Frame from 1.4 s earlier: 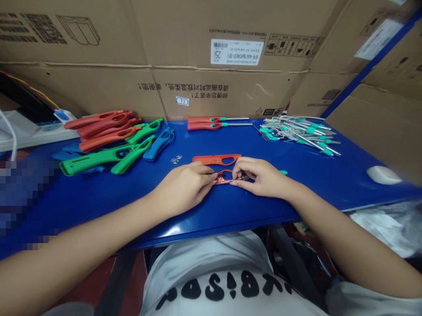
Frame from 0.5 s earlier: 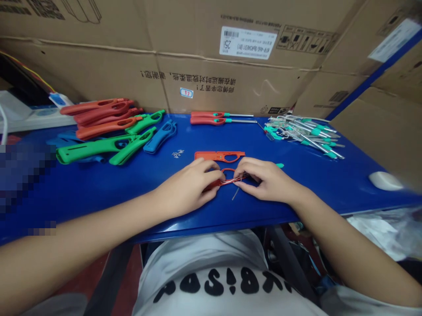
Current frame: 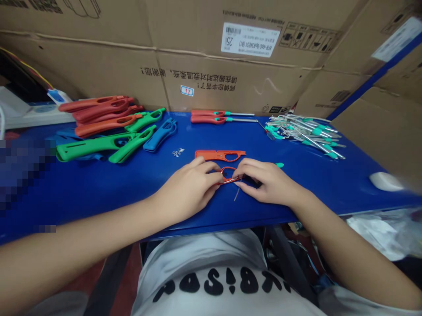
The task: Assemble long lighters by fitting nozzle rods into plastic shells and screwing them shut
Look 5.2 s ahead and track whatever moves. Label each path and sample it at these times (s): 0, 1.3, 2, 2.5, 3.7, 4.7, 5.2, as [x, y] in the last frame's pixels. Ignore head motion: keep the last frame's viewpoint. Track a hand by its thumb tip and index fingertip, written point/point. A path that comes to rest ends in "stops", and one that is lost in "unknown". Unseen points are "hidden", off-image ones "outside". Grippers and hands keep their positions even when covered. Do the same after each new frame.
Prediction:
red lighter body shell: [224, 179] [223, 170] [220, 171] [221, 170] [214, 173] [214, 171] [218, 171]
metal nozzle rod with teal collar: [277, 166] [265, 165] [267, 169] [259, 170] hidden hidden hidden
teal plastic trigger: hidden [271, 130] [258, 133] [239, 161] [223, 169] stops
left hand: [218, 183]/[222, 185] [217, 177]/[222, 174] [219, 177]/[223, 171] [218, 175]/[217, 177] [218, 179]/[217, 169] [219, 173]/[223, 173] [216, 169]/[221, 169]
right hand: [238, 182]/[234, 181] [276, 127]/[271, 121] [261, 135]/[264, 137] [245, 165]/[246, 165] [231, 170]/[233, 172] [228, 177]/[225, 169] [242, 173]/[242, 171]

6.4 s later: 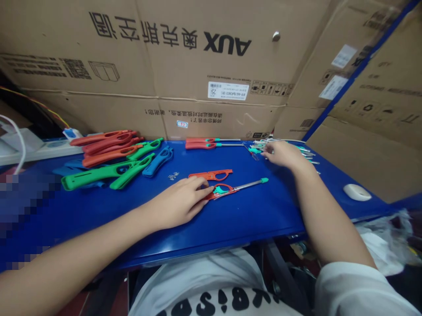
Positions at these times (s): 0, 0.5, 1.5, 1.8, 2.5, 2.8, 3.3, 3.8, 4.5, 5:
red lighter body shell: [214, 194] [213, 192] [213, 192] [213, 192] [200, 195] [203, 195] [204, 192] [205, 187] [210, 186] [210, 186]
metal nozzle rod with teal collar: [251, 183] [251, 184] [251, 184] [251, 184] [256, 175] stops
teal plastic trigger: [220, 190] [218, 189] [218, 188] [218, 188] [218, 189] [219, 190] [213, 187] [211, 183] stops
clear lighter gas tank: hidden hidden hidden [275, 146] [201, 171] [197, 175] [198, 174] [203, 177] stops
left hand: [209, 200]/[215, 194] [207, 198]/[213, 193] [208, 198]/[214, 194] [208, 197]/[215, 194] [207, 168]/[211, 174] [204, 167]/[205, 176] [208, 172]/[200, 178] [210, 179]/[208, 178] [212, 182]/[211, 182] [211, 177]/[209, 177]
right hand: [263, 155]/[265, 156] [279, 155]/[274, 151] [276, 152]/[275, 147] [274, 149]/[272, 147] [209, 191]/[198, 189] [216, 197]/[216, 192] [214, 191]/[218, 187] [213, 184]/[216, 180] [212, 183]/[211, 176] [212, 183]/[212, 182]

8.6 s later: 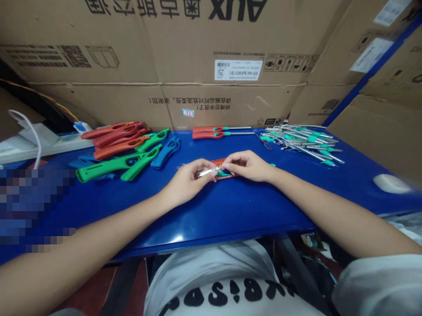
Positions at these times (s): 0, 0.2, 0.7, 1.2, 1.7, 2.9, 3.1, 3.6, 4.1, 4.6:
metal nozzle rod with teal collar: [271, 165] [271, 165] [271, 165] [271, 165] [271, 165] [268, 162] [267, 162] [262, 163] stops
clear lighter gas tank: [208, 172] [208, 172] [208, 175] [211, 176] [211, 173] [210, 177] [210, 177] [212, 178] stops
left hand: [220, 173]/[216, 172] [220, 173]/[217, 173] [221, 173]/[218, 173] [219, 174]/[216, 178] [219, 176]/[217, 175] [217, 179]/[211, 176] [218, 184]/[212, 177] [216, 180]/[216, 179] stops
right hand: [223, 168]/[223, 172] [223, 168]/[222, 171] [220, 169]/[222, 172] [218, 170]/[223, 175] [219, 165]/[225, 170] [224, 155]/[222, 158] [222, 162]/[220, 161] [218, 175]/[217, 166] stops

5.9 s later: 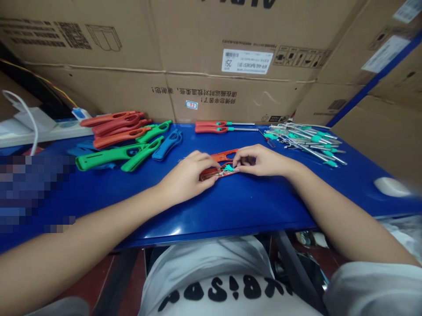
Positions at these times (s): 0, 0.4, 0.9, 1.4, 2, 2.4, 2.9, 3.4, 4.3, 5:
red shell cover half: [218, 157] [218, 157] [218, 157] [218, 157] [218, 157] [218, 157] [219, 158] [223, 156] [224, 173] [222, 173]
metal nozzle rod with teal collar: hidden hidden hidden [253, 162] [252, 157] [252, 153] [259, 165] [267, 177] hidden hidden
left hand: [218, 177]/[222, 170] [215, 177]/[230, 172] [213, 178]/[230, 173] [216, 182]/[232, 176] [220, 187]/[232, 181] [220, 187]/[230, 183] [217, 181]/[228, 178] [214, 168]/[223, 157] [215, 179]/[219, 172] [212, 178]/[217, 174]
right hand: [235, 171]/[234, 170] [236, 171]/[235, 170] [240, 168]/[237, 171] [238, 172]/[238, 173] [241, 175]/[235, 176] [242, 180]/[235, 179] [239, 162]/[234, 164] [235, 152]/[238, 150] [238, 181]/[232, 169] [234, 181]/[232, 172]

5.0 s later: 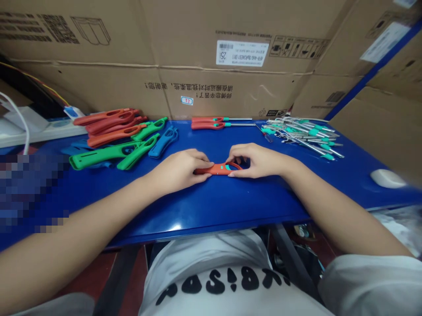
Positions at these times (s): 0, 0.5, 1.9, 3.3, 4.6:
red lighter body shell: [218, 173] [217, 164] [216, 161] [208, 153] [215, 166]
red shell cover half: [218, 169] [217, 160] [216, 159] [208, 151] [215, 164]
metal nozzle rod with teal collar: hidden hidden [271, 142] [238, 147] [233, 162]
left hand: [209, 174]/[214, 170] [211, 167]/[213, 163] [217, 168]/[221, 155] [207, 157]/[208, 153] [214, 172]/[220, 165]
right hand: [231, 177]/[229, 168] [229, 168]/[232, 167] [230, 156]/[222, 155] [243, 150]/[242, 146] [229, 166]/[233, 169]

